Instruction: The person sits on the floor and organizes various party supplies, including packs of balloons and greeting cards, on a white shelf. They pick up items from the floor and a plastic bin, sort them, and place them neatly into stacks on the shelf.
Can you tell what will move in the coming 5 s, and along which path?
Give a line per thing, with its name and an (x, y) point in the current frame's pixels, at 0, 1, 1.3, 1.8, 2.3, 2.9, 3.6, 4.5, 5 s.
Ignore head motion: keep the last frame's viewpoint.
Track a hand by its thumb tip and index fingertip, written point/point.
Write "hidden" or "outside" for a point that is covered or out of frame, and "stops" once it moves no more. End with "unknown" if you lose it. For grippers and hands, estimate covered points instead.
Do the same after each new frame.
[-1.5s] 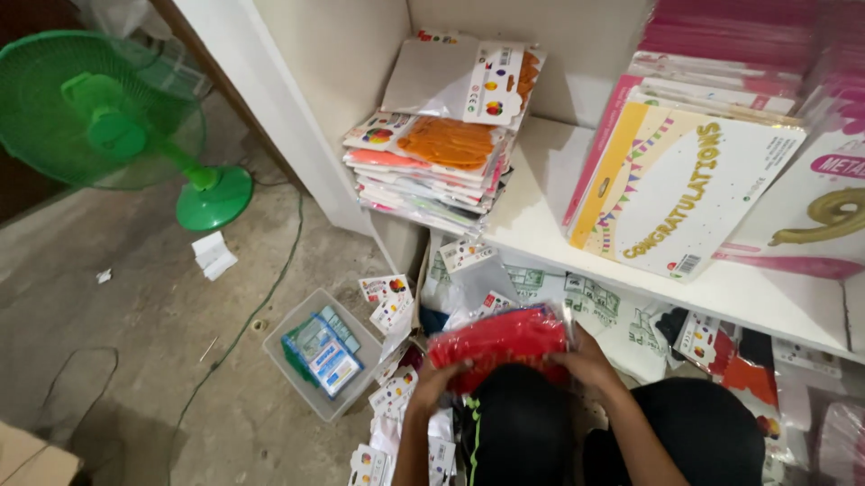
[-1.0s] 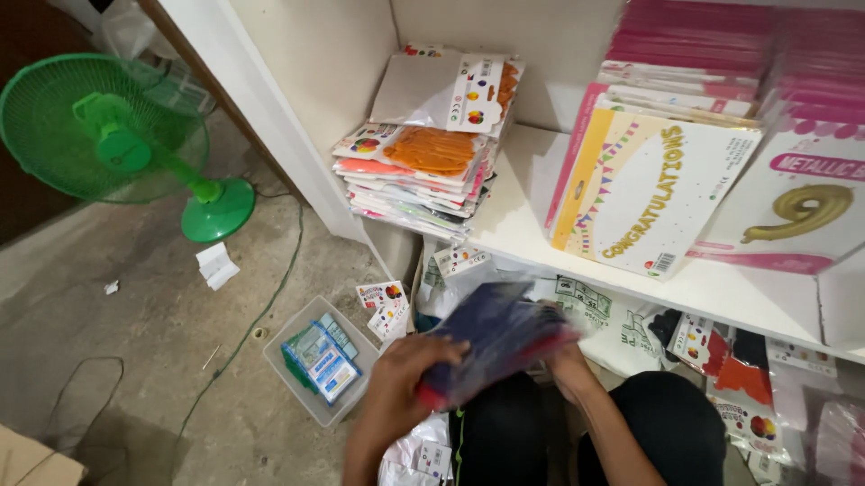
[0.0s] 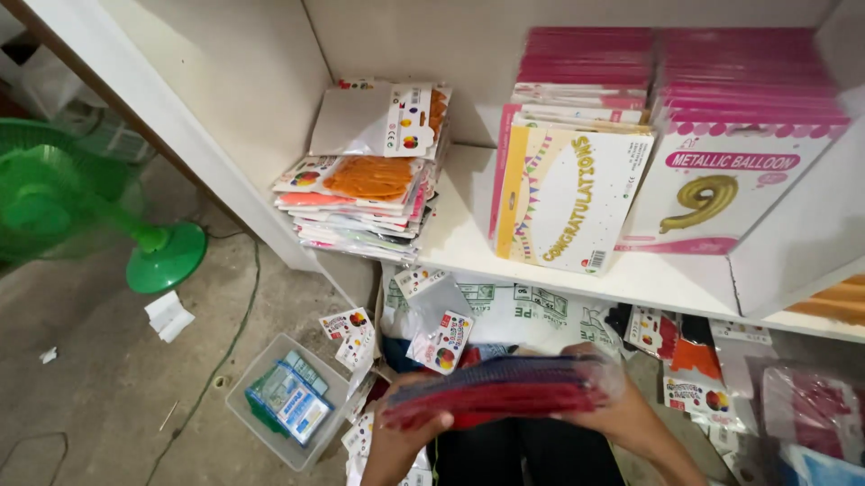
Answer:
stack of red and navy sash packs: (497, 390) (542, 420) (535, 416) (509, 428) (526, 440) (541, 436) (533, 449) (468, 300) (477, 213)
left hand: (451, 420)/(433, 383) (475, 446)/(456, 414) (476, 443)/(460, 414) (472, 455)/(459, 421) (479, 475)/(456, 410) (480, 467)/(449, 394) (455, 443)/(465, 435) (460, 348)/(459, 339) (465, 247)/(487, 247)
right hand: (569, 415)/(581, 352) (607, 433)/(610, 380) (614, 436)/(647, 337) (506, 466)/(495, 411) outside/(606, 386) (610, 429)/(602, 373) (584, 435)/(576, 410) (501, 273)/(513, 206) (471, 147)/(464, 106)

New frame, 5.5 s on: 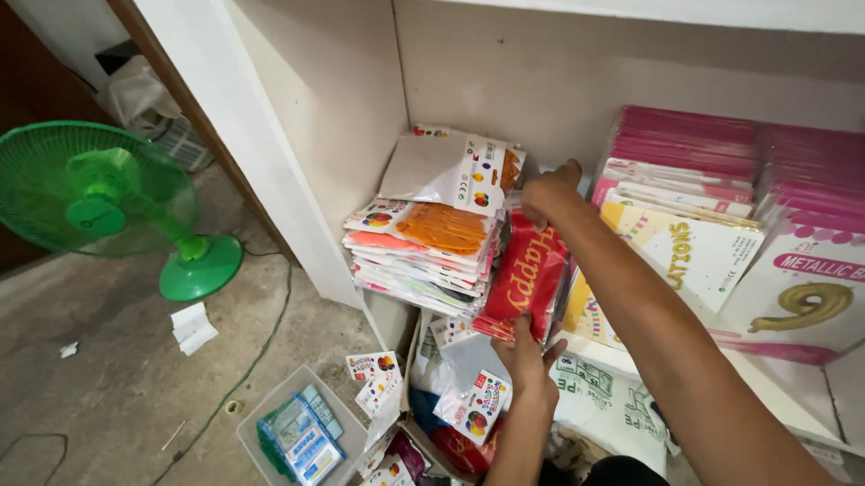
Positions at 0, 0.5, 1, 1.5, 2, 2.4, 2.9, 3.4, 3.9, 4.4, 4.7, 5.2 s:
stack of red and navy sash packs: (528, 273) (529, 279) (538, 273) (540, 263) (558, 269) (552, 259) (552, 259) (548, 257) (559, 257) (546, 262) (533, 261) (541, 263)
left hand: (526, 314)/(516, 317) (528, 320)/(493, 325) (510, 315)/(467, 333) (548, 271)/(549, 234) (541, 323)/(536, 288) (551, 320)/(535, 276) (517, 331)/(546, 293) (518, 326)/(540, 286) (521, 322)/(559, 277) (504, 344)/(513, 329) (483, 334)/(484, 331) (496, 332)/(495, 327)
right hand: (543, 231)/(544, 212) (546, 238)/(544, 214) (575, 356)/(572, 340) (601, 352)/(596, 338) (607, 351)/(600, 339) (608, 349)/(603, 338) (603, 347)/(594, 338) (596, 348)/(588, 339) (593, 349)/(585, 339) (596, 349)/(587, 340) (596, 349)/(588, 339) (585, 350)/(579, 339)

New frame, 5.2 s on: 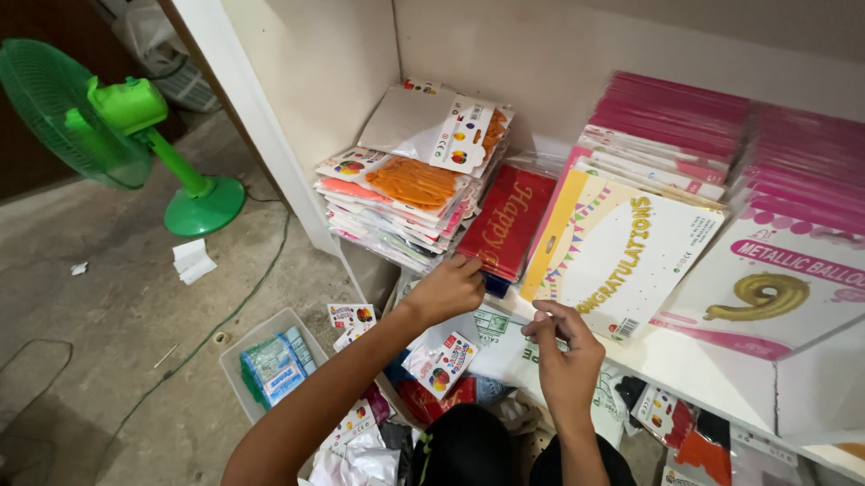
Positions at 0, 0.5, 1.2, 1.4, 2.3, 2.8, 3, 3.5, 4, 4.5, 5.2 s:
stack of red and navy sash packs: (508, 224) (509, 219) (518, 212) (517, 208) (517, 202) (526, 218) stops
orange balloon pack: (442, 363) (442, 363) (442, 363) (442, 363) (442, 363) (442, 363) (442, 363) (426, 369) (475, 393) (545, 328) (539, 381)
single red sash pack: (437, 400) (437, 400) (437, 400) (437, 400) (437, 400) (437, 400) (437, 400) (437, 400) (437, 400) (437, 400) (419, 358)
left hand: (465, 291)/(465, 286) (476, 286)/(476, 281) (499, 274)/(513, 249) (501, 264)/(514, 254) (527, 288)/(523, 239) (500, 347)/(485, 296) (418, 390)/(389, 361) (459, 381)/(439, 361) (464, 338)/(461, 314) (466, 410)/(474, 389) (379, 327)/(406, 305)
right hand: (541, 314)/(537, 303) (537, 314)/(532, 304) (543, 313)/(539, 302) (545, 311)/(541, 301) (549, 314)/(542, 306) (539, 332)/(536, 324) (545, 350)/(541, 340) (589, 422)/(590, 406) (508, 349)/(510, 317) (497, 363)/(486, 331) (516, 378)/(514, 378)

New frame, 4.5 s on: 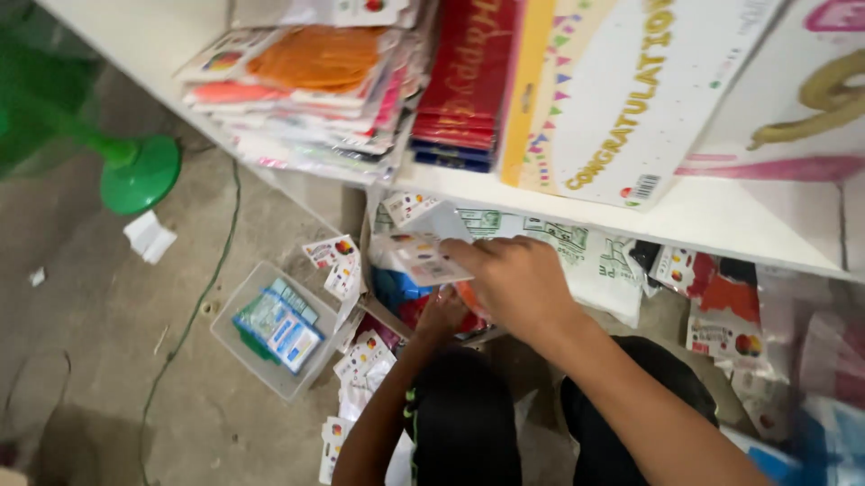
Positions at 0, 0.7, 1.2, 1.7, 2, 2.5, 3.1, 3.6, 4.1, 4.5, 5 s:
orange balloon pack: (439, 267) (451, 304) (456, 320) (471, 319) (548, 360) (537, 309) (476, 275) (386, 271) (412, 345) (412, 376) (259, 356)
single red sash pack: (439, 316) (384, 293) outside (467, 43) (475, 45) (501, 34) stops
white balloon pack: (427, 220) (427, 220) (427, 220) (427, 220) (427, 220) (427, 220) (431, 262) (390, 315) (401, 353) (409, 357) hidden
left hand: (468, 319)/(472, 297) (318, 275)/(344, 241) outside (500, 127)/(494, 93) (508, 151)/(496, 94) (418, 278)/(406, 270) (429, 293)/(433, 288) (381, 351)/(372, 308) (359, 360)/(389, 327) (388, 333)/(384, 300) (322, 306)/(338, 267)
right hand: (472, 279)/(450, 246) (505, 283)/(503, 283) (491, 295)/(479, 294) (490, 302)/(467, 301) (489, 300)/(476, 298) (557, 280)/(559, 274) (514, 261)/(503, 256) (469, 216)/(463, 200) (452, 250)/(453, 241) (430, 273)/(444, 240) (509, 364)/(538, 288)

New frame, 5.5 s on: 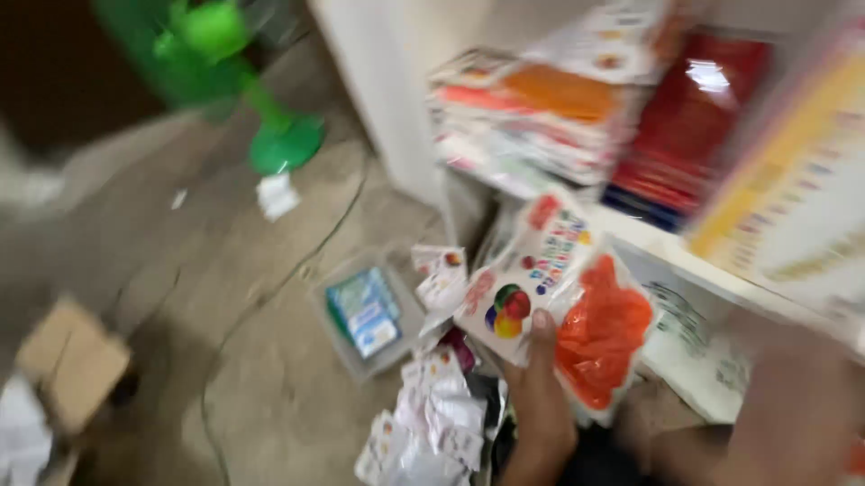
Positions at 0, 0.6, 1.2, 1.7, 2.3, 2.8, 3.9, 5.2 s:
orange balloon pack: (561, 308) (498, 273) (521, 279) (499, 278) (546, 276) (539, 246) (680, 69) outside
party balloon pack with white header: (438, 262) (438, 262) (458, 248) (481, 221) (519, 201) (491, 166) hidden hidden
left hand: (540, 311)/(530, 284) (411, 257)/(416, 251) (440, 248)/(446, 214) (470, 231)/(470, 267) (507, 272)/(501, 266) (484, 225)/(490, 210) (674, 65)/(659, 53) outside
right hand: (634, 341)/(712, 270) (503, 264)/(503, 261) (536, 270)/(532, 266) (524, 275)/(509, 248) (613, 288)/(625, 233) (614, 271)/(597, 230) (677, 282)/(633, 264) (593, 312)/(580, 301)

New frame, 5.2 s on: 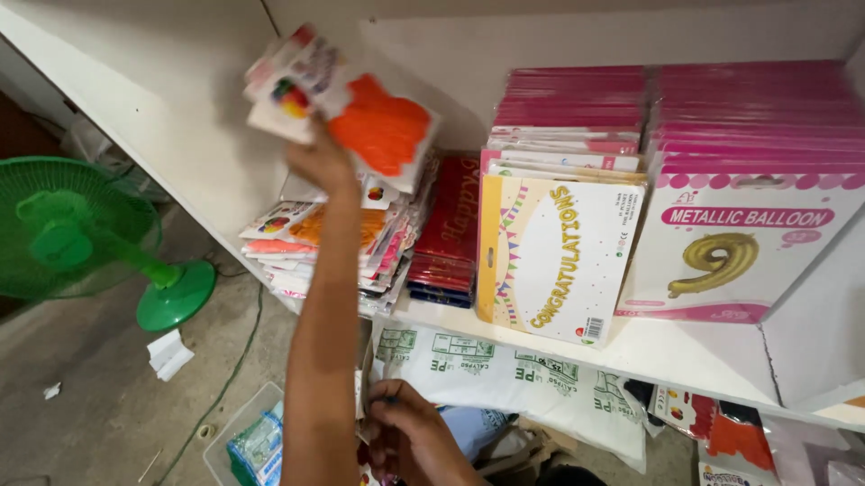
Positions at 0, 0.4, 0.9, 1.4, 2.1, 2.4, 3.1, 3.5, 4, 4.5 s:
orange balloon pack: (346, 111) (335, 155) (326, 172) (321, 170) (318, 194) (318, 194) hidden hidden hidden hidden
black balloon pack: outside outside outside outside outside outside outside outside (343, 449) (379, 406)
left hand: (318, 114)/(318, 120) (298, 134)/(292, 130) (319, 144)/(302, 128) (370, 182)/(359, 145) (291, 278)/(271, 251) outside outside outside outside/(358, 475) outside
right hand: (382, 405)/(375, 398) (374, 412)/(369, 402) (383, 418)/(378, 406) (372, 420)/(368, 407) (390, 364)/(387, 349) (430, 360)/(424, 358) (506, 376)/(506, 378) (451, 371)/(447, 373) outside/(363, 440) (392, 402)/(397, 382)

